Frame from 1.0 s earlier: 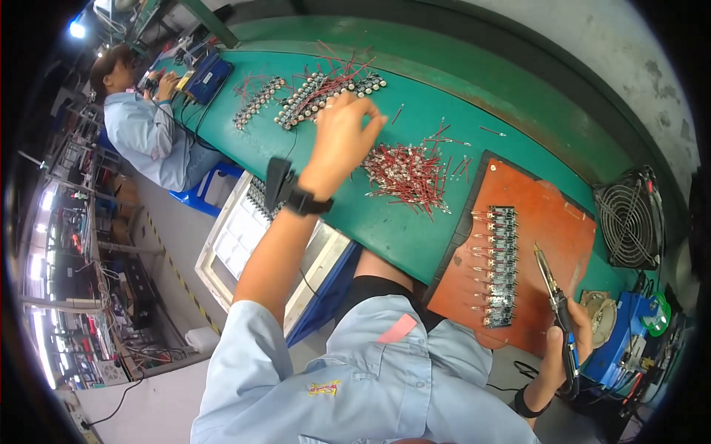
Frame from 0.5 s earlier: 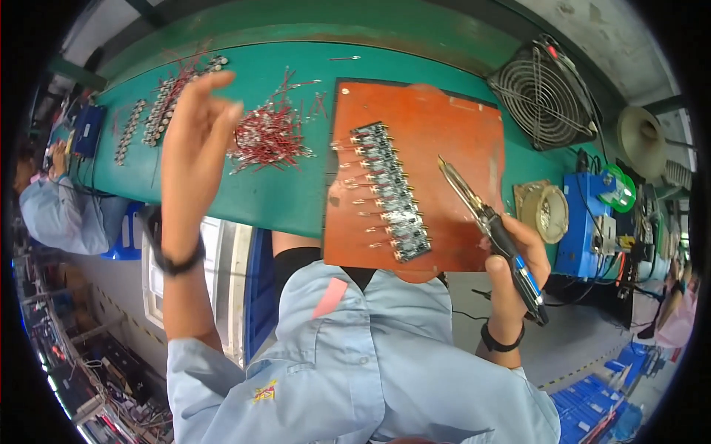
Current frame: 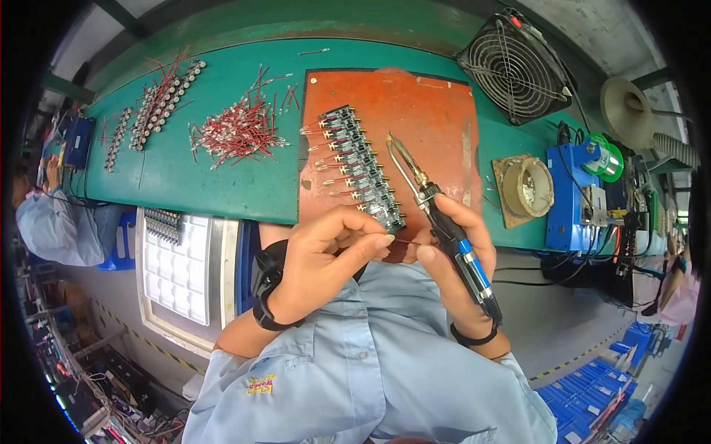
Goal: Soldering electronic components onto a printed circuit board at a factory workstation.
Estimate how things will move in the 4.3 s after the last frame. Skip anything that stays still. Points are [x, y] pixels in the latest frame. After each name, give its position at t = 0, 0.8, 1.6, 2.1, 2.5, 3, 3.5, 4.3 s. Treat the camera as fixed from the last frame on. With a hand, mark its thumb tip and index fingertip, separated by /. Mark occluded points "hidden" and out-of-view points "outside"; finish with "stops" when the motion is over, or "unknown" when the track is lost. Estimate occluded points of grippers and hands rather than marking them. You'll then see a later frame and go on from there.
black and blue soldering iron: [447, 229] [448, 235] [479, 273] [467, 282] [466, 289] [492, 270] [479, 279] [485, 202]
small LED with red wire leads: [402, 241] [399, 256] hidden hidden hidden hidden hidden hidden
left hand: [383, 240]/[381, 234] [384, 261]/[384, 252] [368, 234]/[369, 232] [370, 233]/[369, 230] [371, 234]/[370, 231] [368, 234]/[368, 232] [367, 230]/[365, 225] [385, 257]/[386, 191]
right hand: [422, 254]/[436, 201] [427, 265]/[444, 219] [467, 305]/[489, 254] [453, 310]/[468, 265] [451, 314]/[467, 267] [480, 303]/[500, 253] [462, 310]/[484, 256] [485, 227]/[488, 189]

